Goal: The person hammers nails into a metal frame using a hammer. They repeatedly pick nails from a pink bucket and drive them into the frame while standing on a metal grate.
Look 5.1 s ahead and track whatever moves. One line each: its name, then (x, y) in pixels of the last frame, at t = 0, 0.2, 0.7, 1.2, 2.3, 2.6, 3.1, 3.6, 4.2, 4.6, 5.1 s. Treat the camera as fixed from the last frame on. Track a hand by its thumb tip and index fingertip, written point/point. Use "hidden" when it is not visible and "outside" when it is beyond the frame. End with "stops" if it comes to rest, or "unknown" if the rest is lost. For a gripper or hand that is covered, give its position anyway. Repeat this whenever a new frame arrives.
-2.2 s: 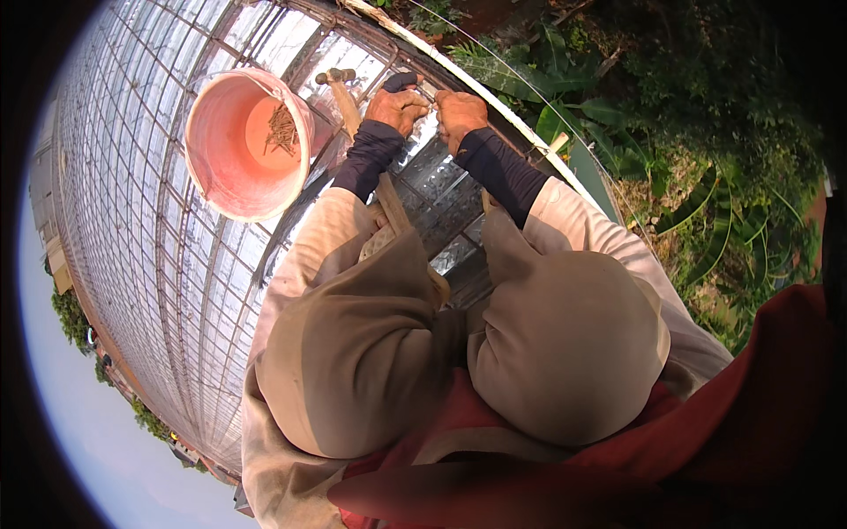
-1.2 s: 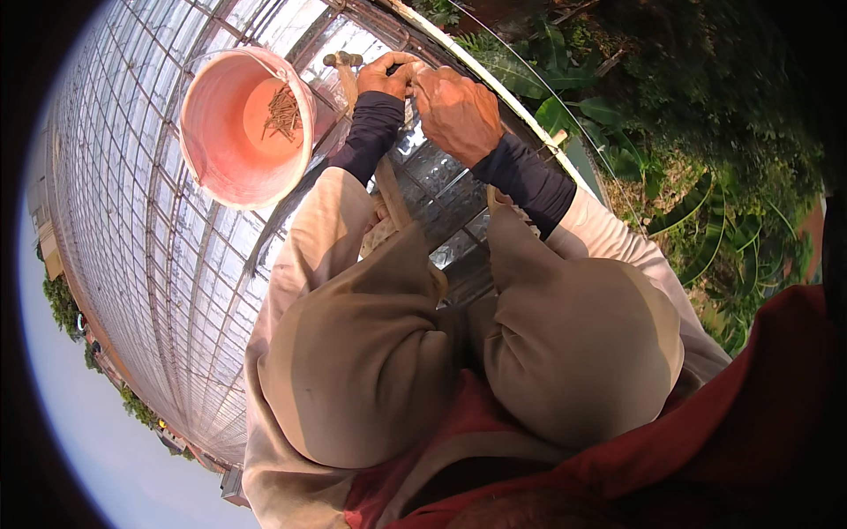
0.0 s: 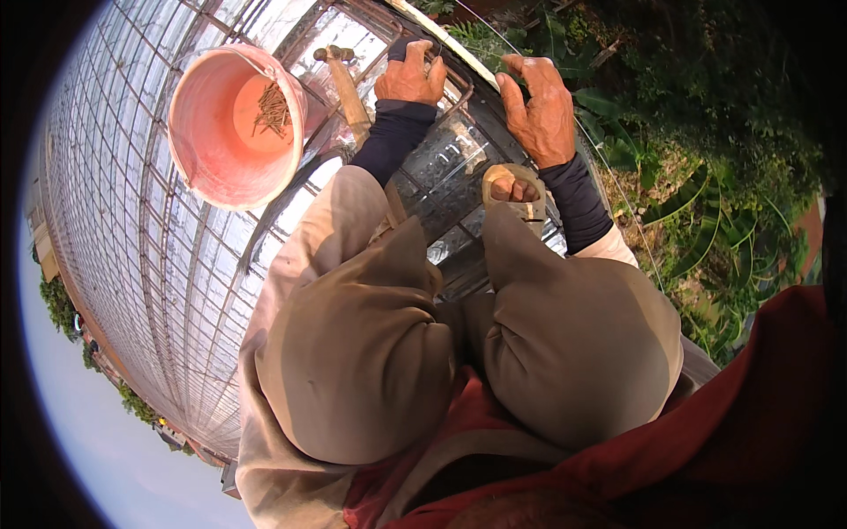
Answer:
left hand: (441, 59)/(430, 52) (437, 68)/(432, 62) (417, 105)/(417, 100) (424, 113)/(434, 106) (411, 52)/(399, 47) (416, 62)/(409, 55) (435, 68)/(427, 47) (449, 75)/(428, 57) (446, 91)/(432, 83) (458, 87)/(444, 79) (435, 108)/(427, 105)
right hand: (502, 74)/(506, 58) (491, 92)/(492, 72) stops

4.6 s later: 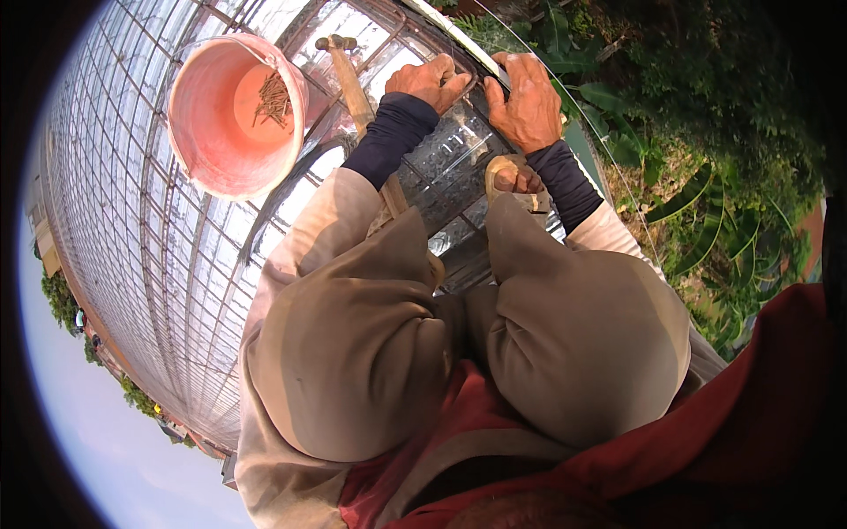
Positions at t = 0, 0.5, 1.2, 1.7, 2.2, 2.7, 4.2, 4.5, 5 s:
left hand: (463, 77)/(449, 68) (440, 97)/(431, 95) (398, 32)/(395, 25) (423, 44)/(385, 29) (443, 47)/(389, 22) (442, 54)/(425, 31) (388, 31)/(386, 33) (402, 34)/(393, 20) (409, 37)/(406, 31)

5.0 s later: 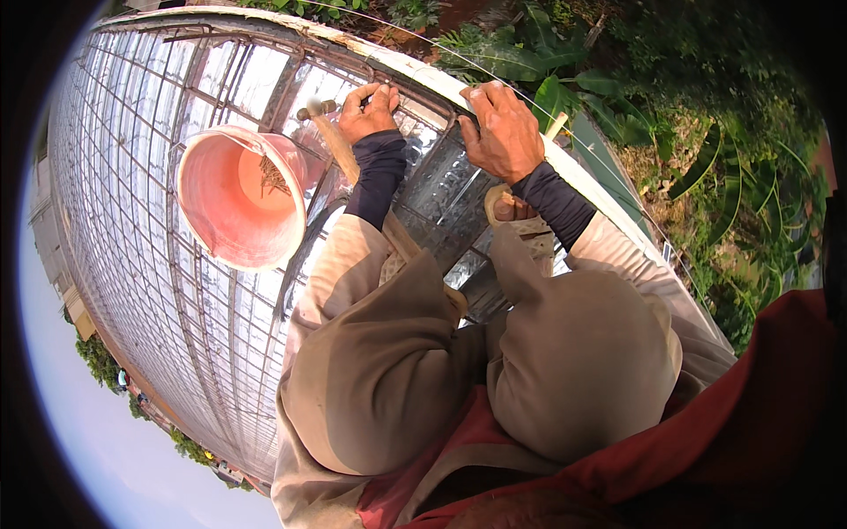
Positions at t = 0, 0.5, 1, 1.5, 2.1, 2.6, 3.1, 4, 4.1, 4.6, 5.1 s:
left hand: (383, 88)/(379, 82) (418, 102)/(408, 87) (416, 99)/(400, 95) (432, 110)/(417, 94) (391, 101)/(390, 96) (398, 91)/(383, 66) (406, 75)/(382, 78) (425, 88)/(402, 91) (425, 86)/(403, 90) (424, 90)/(399, 98) (428, 88)/(409, 92)
right hand: (468, 121)/(468, 94) (468, 121)/(469, 94) (468, 121)/(469, 94) (468, 120)/(468, 94) (469, 114)/(470, 94) (468, 113)/(471, 96) (472, 118)/(467, 93) (456, 73)/(451, 71) (450, 68)/(445, 66) (441, 68)/(442, 71) (441, 63)/(440, 65)

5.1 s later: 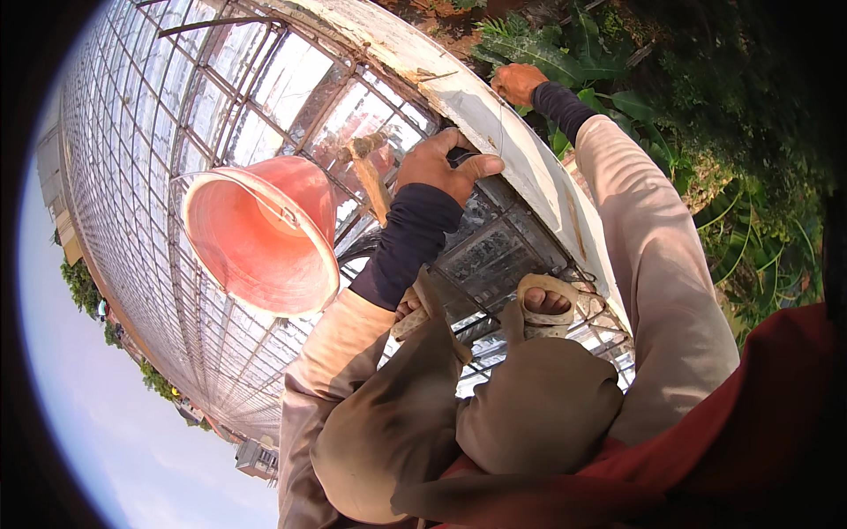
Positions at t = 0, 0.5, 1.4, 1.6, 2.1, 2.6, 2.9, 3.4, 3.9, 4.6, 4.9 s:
wooden-handled hammer: (373, 184) (373, 184) (373, 184) (373, 184) (373, 184) (394, 236) (405, 228) (394, 214) (397, 208) (414, 197) (444, 204)
bent bundle of dark tie wire: (339, 326) (339, 326) (339, 326) (339, 326) (379, 234) (372, 234) (356, 279) (214, 455) (105, 382) (201, 137) (198, 153)
left hand: (500, 164)/(473, 152) (502, 157)/(445, 123) (363, 285)/(362, 278) (214, 336)/(184, 337) (384, 292)/(368, 285) (380, 290)/(372, 283) (384, 325)/(373, 323) (238, 463)/(257, 453) (121, 376)/(128, 376) (223, 164)/(212, 158) (211, 231)/(218, 173)
right hand: (501, 91)/(499, 91) (546, 98)/(541, 92) (447, 287)/(437, 263) (435, 294)/(421, 271) (432, 285)/(419, 256) (420, 267)/(410, 214) (419, 261)/(421, 202) (423, 259)/(424, 203) (443, 251)/(432, 201) (462, 234)/(433, 180) (466, 232)/(458, 189)

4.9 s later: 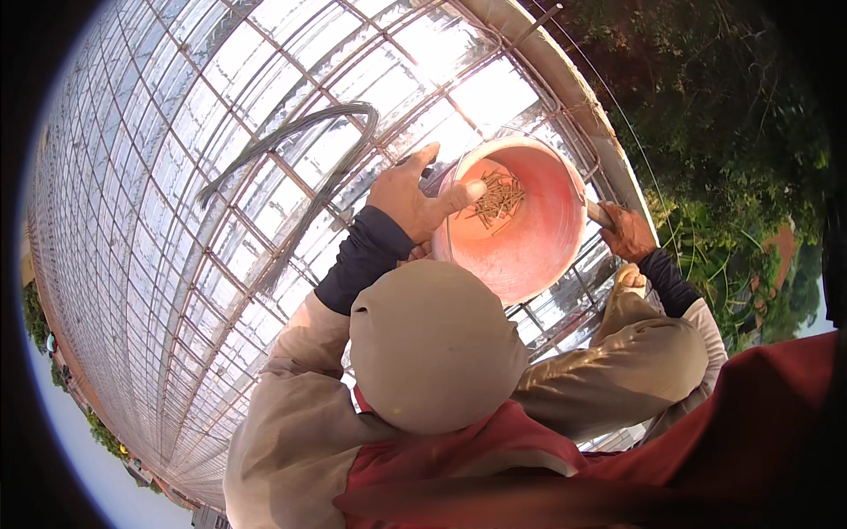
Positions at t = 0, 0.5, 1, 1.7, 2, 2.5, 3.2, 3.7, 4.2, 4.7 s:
pink plastic bucket with nails: (510, 218) (348, 37) (239, 81) (262, 15) stops
wooden-handled hammer: (598, 213) (547, 169) (434, 196) (463, 182) stops
thin strand of tie wire: hidden hidden hidden hidden hidden (572, 72) (551, 81) (538, 96) (548, 103) (552, 110)
left hand: (473, 196)/(430, 147) (225, 55)/(230, 53) (214, 76)/(207, 84) (395, 131)/(365, 89) (452, 126)/(436, 29) (539, 79)/(531, 82) (558, 79)/(552, 83) (563, 85)/(545, 93) (588, 87)/(578, 100) (596, 97)/(587, 108)
right hand: (607, 232)/(602, 204) (606, 214)/(602, 177) (477, 181)/(463, 160) (494, 49)/(494, 57) (576, 91)/(575, 96) (605, 63)/(596, 71) (562, 75)/(556, 79) (539, 106)/(536, 109) (540, 118)/(534, 116) (535, 119)/(533, 120)

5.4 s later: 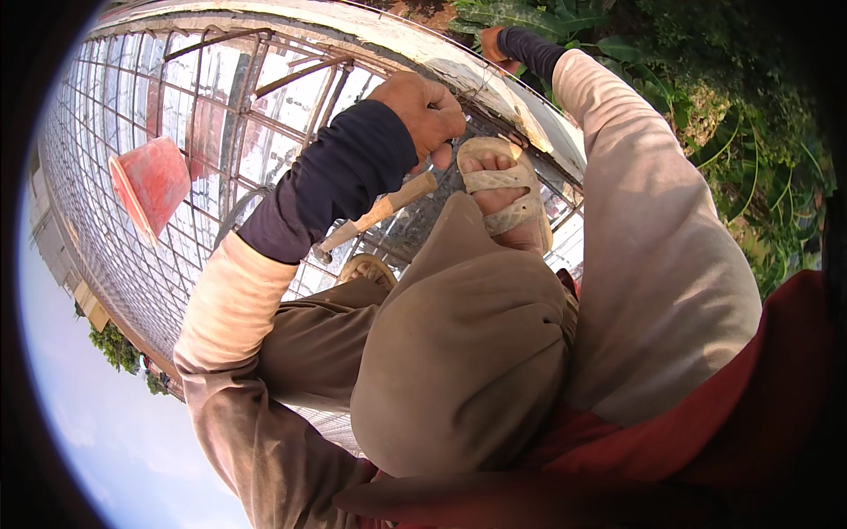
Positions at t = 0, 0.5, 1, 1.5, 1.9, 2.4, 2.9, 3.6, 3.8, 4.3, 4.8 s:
thin strand of tie wire: (476, 86) (492, 71) (478, 75) (464, 81) (482, 91) (468, 93) (485, 82) (489, 83) (495, 84) (492, 73) (467, 91)
left hand: (468, 119)/(460, 130) (462, 90)/(448, 90) (448, 95)/(439, 107) (433, 106)/(431, 118) (441, 113)/(433, 131) (446, 122)/(447, 129) (489, 97)/(492, 116) (501, 98)/(503, 117) (505, 94)/(515, 124) (475, 79)/(489, 101) (460, 114)/(460, 133)
right hand: (499, 66)/(502, 60) (521, 60)/(526, 58) (505, 57)/(505, 55) (488, 53)/(489, 55) (511, 69)/(507, 72) (480, 70)/(486, 78) (471, 65)/(481, 77) (479, 62)/(481, 74) (483, 65)/(482, 76) (509, 56)/(499, 59) (483, 72)/(482, 70)

